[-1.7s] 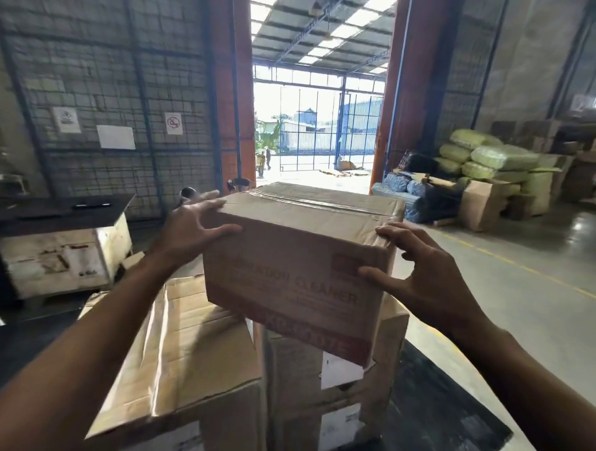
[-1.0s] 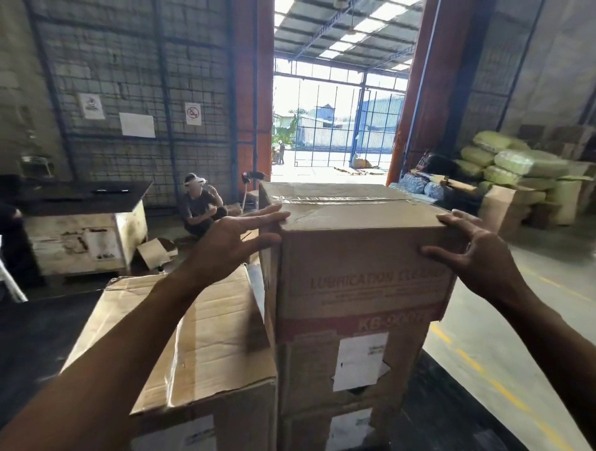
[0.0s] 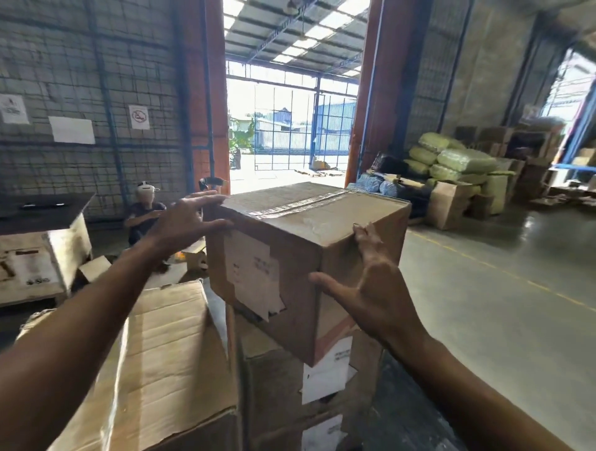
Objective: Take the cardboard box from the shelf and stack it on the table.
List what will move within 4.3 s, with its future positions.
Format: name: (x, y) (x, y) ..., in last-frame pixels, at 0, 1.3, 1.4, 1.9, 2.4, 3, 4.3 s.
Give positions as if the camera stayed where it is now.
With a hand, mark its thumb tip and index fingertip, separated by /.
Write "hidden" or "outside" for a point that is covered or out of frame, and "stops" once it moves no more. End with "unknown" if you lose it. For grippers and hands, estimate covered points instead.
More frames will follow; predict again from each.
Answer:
cardboard box with overlapping white labels: (307, 265) (331, 274) (331, 277) (335, 291) stops
left hand: (236, 222)/(225, 198) (267, 260)/(241, 224) (264, 265)/(230, 222) (429, 293)/(405, 257) outside unknown
right hand: (310, 275)/(356, 217) (393, 258)/(409, 219) (393, 260)/(408, 219) (501, 327)/(524, 291) outside unknown

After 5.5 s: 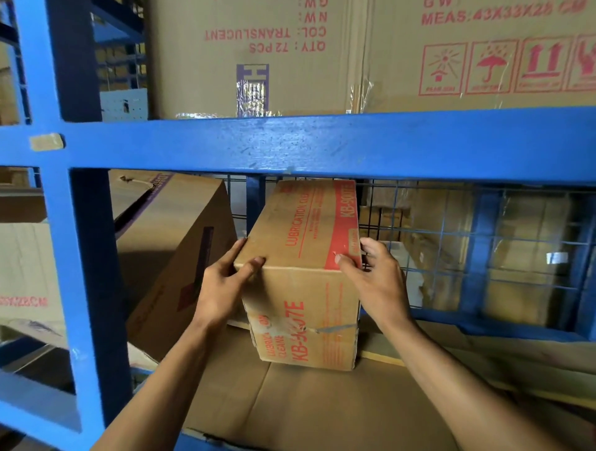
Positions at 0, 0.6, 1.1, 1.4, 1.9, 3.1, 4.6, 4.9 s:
cardboard box with red KB-9007E print: (303, 274) (318, 286) (453, 403) hidden hidden hidden hidden hidden
left hand: (262, 261)/(247, 237) (282, 283)/(251, 242) (395, 416)/(269, 311) unknown
right hand: (337, 260)/(348, 245) (341, 277)/(350, 242) (440, 340)/(414, 281) outside/(455, 387) unknown

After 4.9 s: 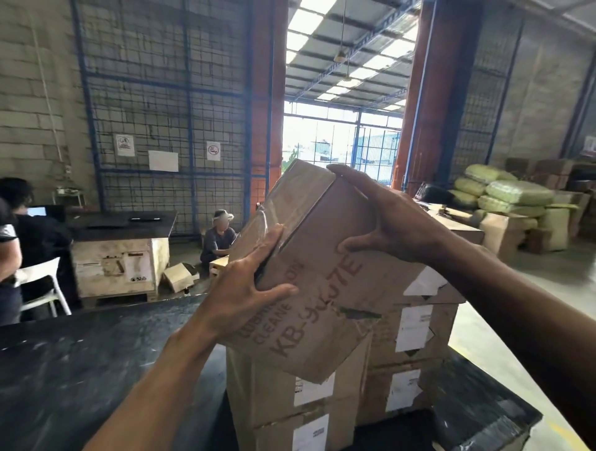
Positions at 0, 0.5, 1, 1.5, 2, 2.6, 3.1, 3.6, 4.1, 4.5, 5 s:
cardboard box with red KB-9007E print: (319, 272) (322, 272) (287, 273) (278, 300) (274, 290) (273, 284) (253, 283) (262, 281) stops
left hand: (297, 289)/(279, 220) (267, 320)/(238, 270) (232, 304)/(198, 259) (245, 305)/(215, 242) (291, 322)/(273, 252) (240, 275)/(212, 222) (193, 262)/(170, 232) (197, 279)/(187, 229) (249, 292)/(241, 238) (250, 288)/(233, 228) (205, 261)/(178, 223)
right hand: (337, 250)/(331, 165) (352, 241)/(351, 173) (329, 241)/(338, 184) (348, 286)/(355, 246) (334, 271)/(347, 238) (306, 289)/(327, 248) (305, 292)/(332, 238) (340, 274)/(345, 240) (304, 262)/(321, 236) (267, 285)/(290, 244) (270, 294)/(308, 243)

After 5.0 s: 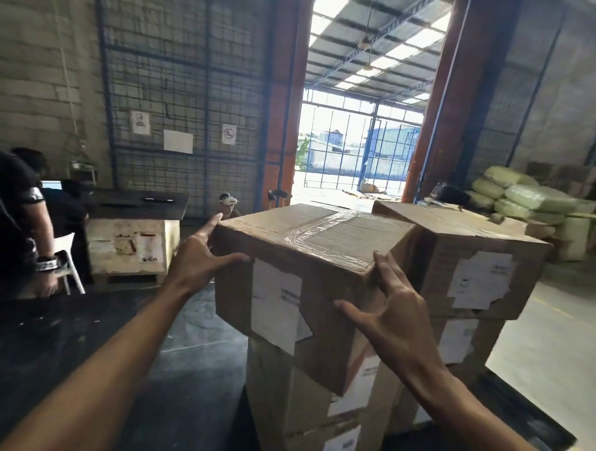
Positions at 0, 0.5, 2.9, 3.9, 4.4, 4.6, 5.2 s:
left hand: (253, 259)/(219, 213) (267, 241)/(241, 225) unknown
right hand: (332, 306)/(374, 248) (394, 263)/(402, 248) unknown

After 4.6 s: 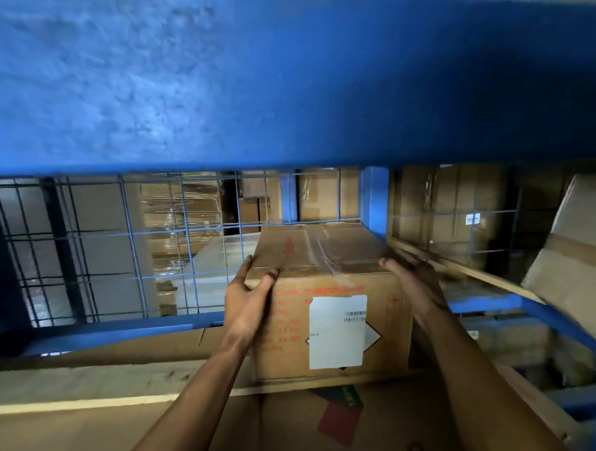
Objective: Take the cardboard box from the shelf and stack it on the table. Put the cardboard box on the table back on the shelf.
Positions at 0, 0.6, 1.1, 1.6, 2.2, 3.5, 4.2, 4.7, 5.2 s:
cardboard box with red KB-9007E print: (328, 302) (334, 309) (343, 312) (296, 338) stops
left hand: (273, 269)/(253, 253) (301, 321)/(242, 273) (288, 368)/(257, 308) outside unknown
right hand: (376, 257)/(385, 249) (356, 306)/(416, 272) (341, 344)/(396, 302) outside/(157, 373) unknown

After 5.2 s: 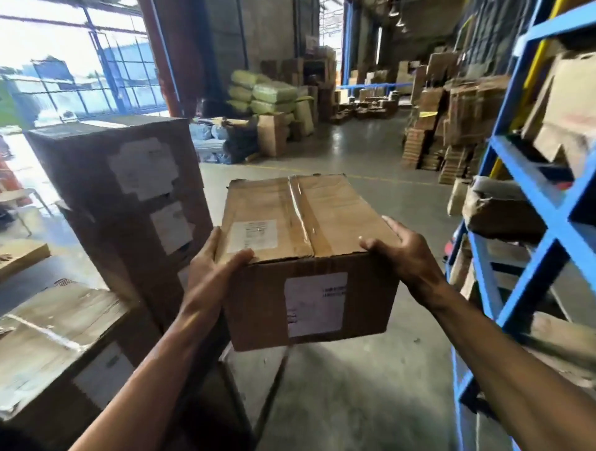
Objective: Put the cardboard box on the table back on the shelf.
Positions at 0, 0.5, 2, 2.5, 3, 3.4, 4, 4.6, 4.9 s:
cardboard box with brown tape and two white labels: (307, 260) (434, 194) outside hidden hidden hidden hidden hidden hidden
left hand: (256, 248)/(226, 221) (388, 171)/(375, 151) outside outside outside outside (328, 191)/(312, 180) (185, 222)/(168, 216) (107, 317)/(61, 327)
right hand: (362, 239)/(379, 213) (506, 190)/(544, 179) unknown

